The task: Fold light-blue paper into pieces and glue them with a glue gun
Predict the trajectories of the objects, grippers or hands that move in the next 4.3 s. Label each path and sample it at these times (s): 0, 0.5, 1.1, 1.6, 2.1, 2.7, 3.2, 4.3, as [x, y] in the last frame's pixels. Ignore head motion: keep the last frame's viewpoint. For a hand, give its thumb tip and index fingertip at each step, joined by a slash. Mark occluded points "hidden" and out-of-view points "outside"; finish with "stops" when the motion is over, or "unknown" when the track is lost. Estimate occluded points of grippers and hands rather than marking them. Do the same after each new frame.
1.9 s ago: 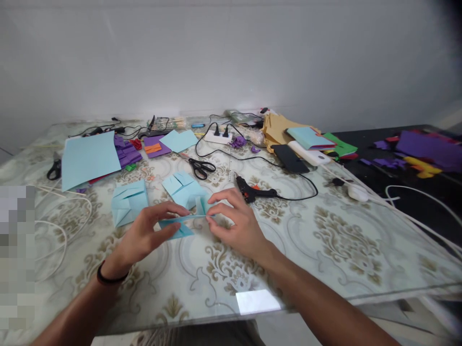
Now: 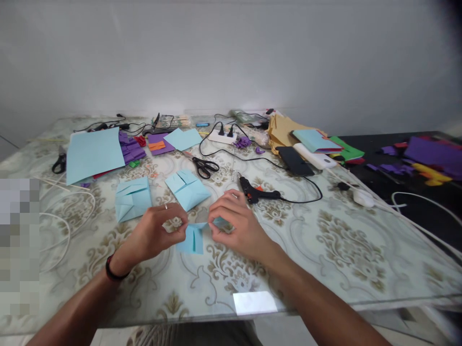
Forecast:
folded light-blue paper: [195, 234] [196, 238] [189, 240] [184, 219] [191, 216] [199, 210] [193, 212] [191, 223]
left hand: [183, 225]/[188, 227] [192, 229]/[195, 224] [196, 233]/[200, 238] [179, 217]/[181, 220] [187, 210]/[186, 208] [177, 204]/[197, 222] [193, 220]/[190, 230] [184, 217]/[190, 207]
right hand: [212, 220]/[212, 226] [206, 226]/[207, 231] [204, 232]/[204, 236] [219, 213]/[219, 219] [207, 220]/[201, 202] [209, 213]/[211, 220] [202, 219]/[210, 204] [213, 223]/[201, 220]

